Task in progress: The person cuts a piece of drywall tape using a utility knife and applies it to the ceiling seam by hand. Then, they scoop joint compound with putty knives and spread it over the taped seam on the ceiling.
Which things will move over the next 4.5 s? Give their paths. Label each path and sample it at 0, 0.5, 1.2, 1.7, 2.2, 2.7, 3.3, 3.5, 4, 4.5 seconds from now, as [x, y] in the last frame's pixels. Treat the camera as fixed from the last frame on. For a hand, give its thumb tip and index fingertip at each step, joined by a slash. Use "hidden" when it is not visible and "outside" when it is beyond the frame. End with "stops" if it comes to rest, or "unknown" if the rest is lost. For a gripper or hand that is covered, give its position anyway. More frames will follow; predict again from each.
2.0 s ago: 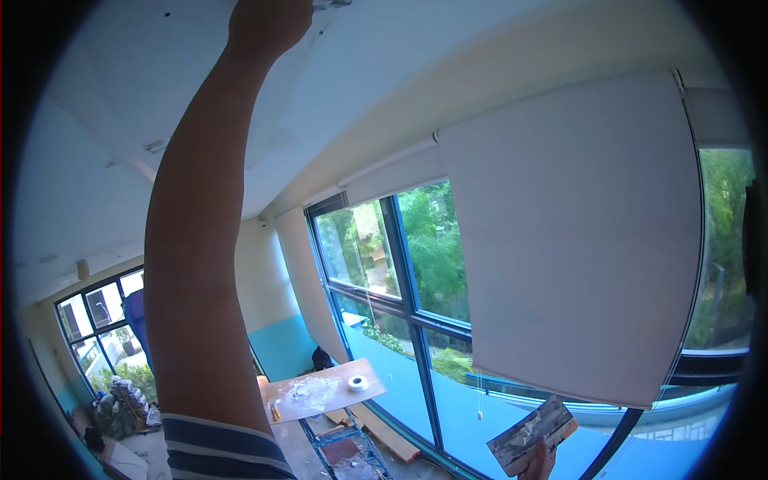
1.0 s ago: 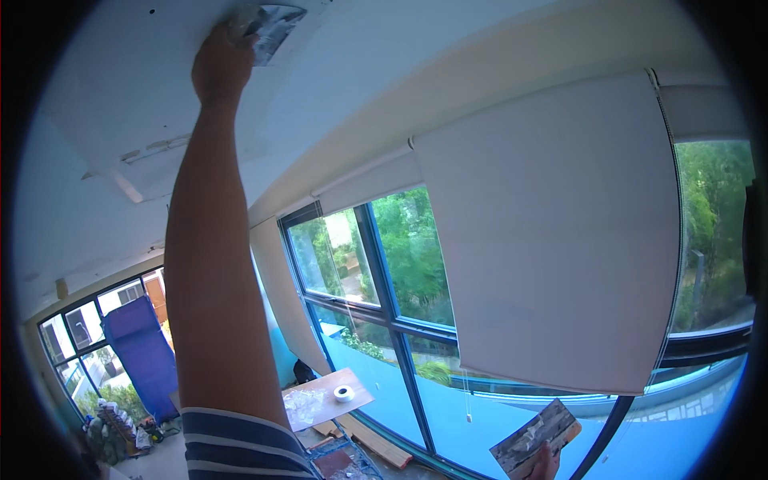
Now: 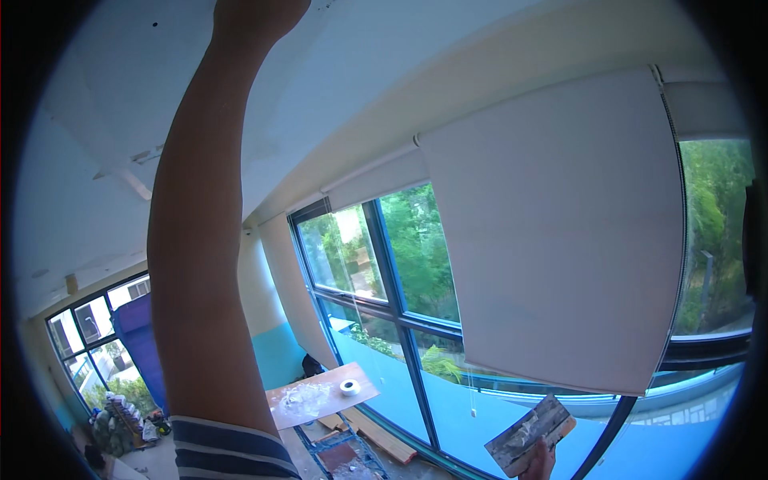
putty knife with gray plaster-coated handle: [398, 235] [478, 364] [494, 419] [538, 426] [562, 439] [588, 426] [515, 341] [460, 275] [306, 51] [292, 14]
wide putty knife with tan wooden handle: [529, 436] [512, 426] [546, 434] [595, 427] [648, 422] [636, 428] [618, 459] [595, 475] [570, 449] [560, 448]
left hand: outside [479, 346]/[467, 340] [495, 409]/[489, 398] [535, 431]/[542, 416] [547, 458]/[557, 444] [570, 451]/[581, 440] [521, 337]/[516, 332] [462, 272]/[457, 271] [307, 63]/[284, 69] [281, 10]/[246, 17]
right hand: [542, 441]/[543, 433] [533, 426]/[518, 425] [562, 435]/[552, 430] [613, 429]/[610, 420] [637, 445]/[652, 439] [602, 455]/[622, 439] [614, 469]/[622, 462] outside/[601, 475] [575, 457]/[578, 455] [565, 455]/[570, 453]

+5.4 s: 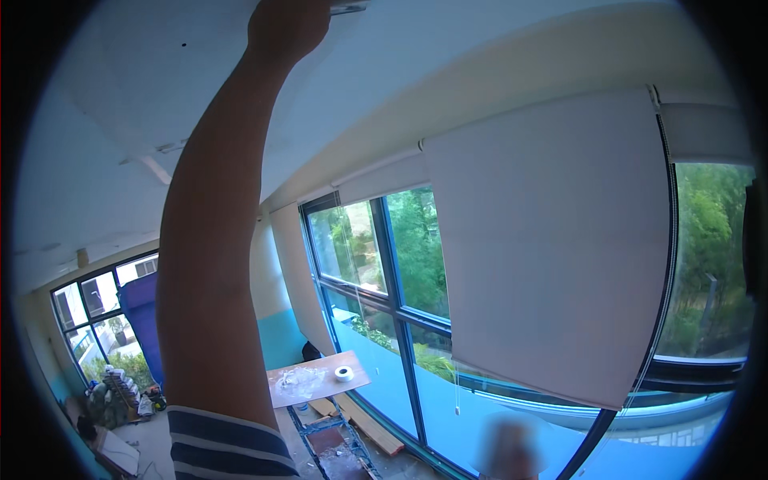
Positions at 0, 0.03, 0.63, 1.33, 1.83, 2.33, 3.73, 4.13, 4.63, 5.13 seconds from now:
putty knife with gray plaster-coated handle: [342, 7] [346, 4] outside [309, 16] [349, 15] hidden [268, 96] [303, 67] [372, 159] [464, 297]
wide putty knife with tan wooden handle: [509, 446] [510, 446] [514, 449] [509, 450] [501, 452] [497, 454] [502, 445] [498, 447] [504, 448] [507, 426]
left hand: [324, 8]/outside outside outside [284, 28]/[284, 12] [318, 10]/[324, 2] outside [251, 97]/[246, 92] [283, 64]/[283, 62] outside [450, 285]/[429, 271]
right hand: [510, 454]/[516, 452] [510, 454]/[516, 451] [515, 456]/[519, 452] [514, 458]/[518, 457] [506, 459]/[511, 457] [503, 459]/[508, 457] [504, 451]/[509, 449] [500, 454]/[505, 454] [507, 454]/[510, 451] [530, 421]/[515, 417]

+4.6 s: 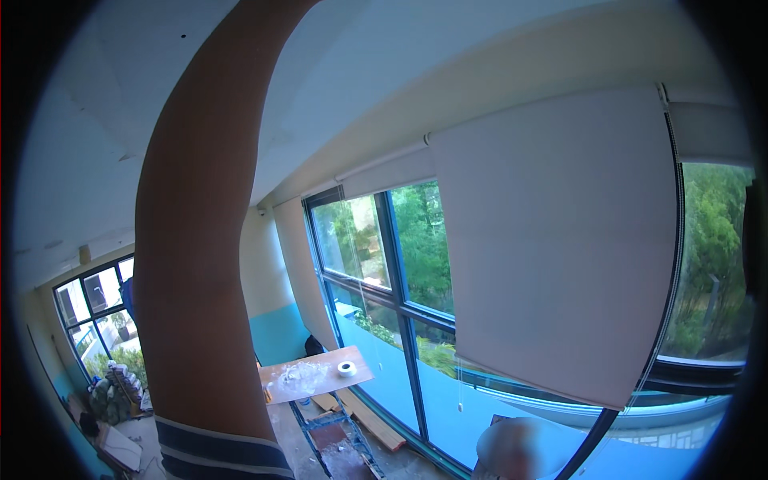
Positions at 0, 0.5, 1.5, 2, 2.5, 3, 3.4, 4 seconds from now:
putty knife with gray plaster-coated handle: [376, 154] [469, 296] [412, 407] [454, 429] [450, 436] [441, 402] [484, 426] [502, 383]
wide putty knife with tan wooden handle: [506, 446] [511, 425] [502, 410] [499, 412] [507, 409] [520, 417] [532, 424] [560, 392]
left hand: outside [455, 284]/[434, 268] [410, 413]/[403, 409] [434, 451]/[440, 431] [428, 429]/[438, 424] [423, 411]/[426, 398] [470, 448]/[473, 430] [488, 410]/[498, 401]
right hand: [510, 453]/[513, 450] [533, 420]/[518, 416] [520, 406]/[505, 404] [514, 408]/[503, 405] [506, 424]/[518, 402] [518, 427]/[524, 418] [559, 414]/[541, 414] [552, 419]/[566, 398]

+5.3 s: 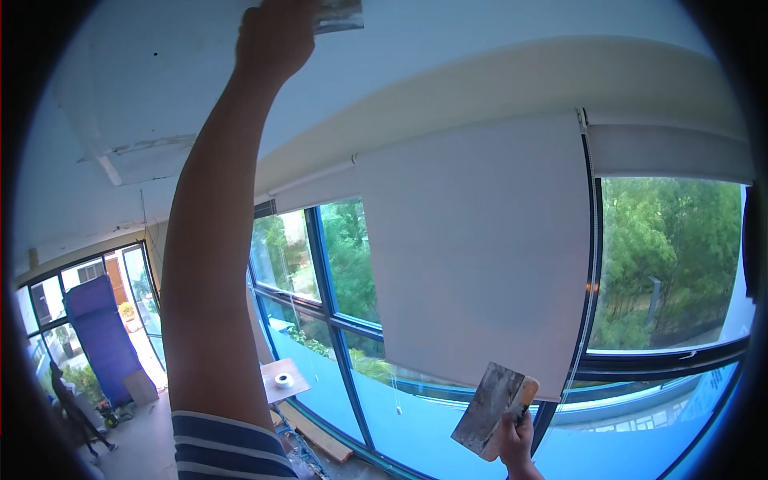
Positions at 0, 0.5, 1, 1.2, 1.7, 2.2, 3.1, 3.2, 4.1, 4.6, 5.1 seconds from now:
putty knife with gray plaster-coated handle: [336, 14] [345, 8] [353, 3] outside [349, 33] [349, 219] [369, 429] [353, 422] outside outside outside
wide putty knife with tan wooden handle: [494, 410] [489, 413] [488, 414] [489, 416] [485, 416] [481, 418] [439, 428] [429, 427] [459, 445] outside outside
left hand: [308, 18]/[307, 1] outside [339, 1]/outside outside [319, 28]/[329, 17] unknown
right hand: [507, 415]/[510, 405] [502, 416]/[503, 407] [501, 417]/[503, 406] [501, 419]/[503, 409] [500, 416]/[500, 409] [505, 413]/[497, 407] [451, 418]/[439, 421] [445, 417]/[433, 420] [467, 436]/[469, 438] outside outside

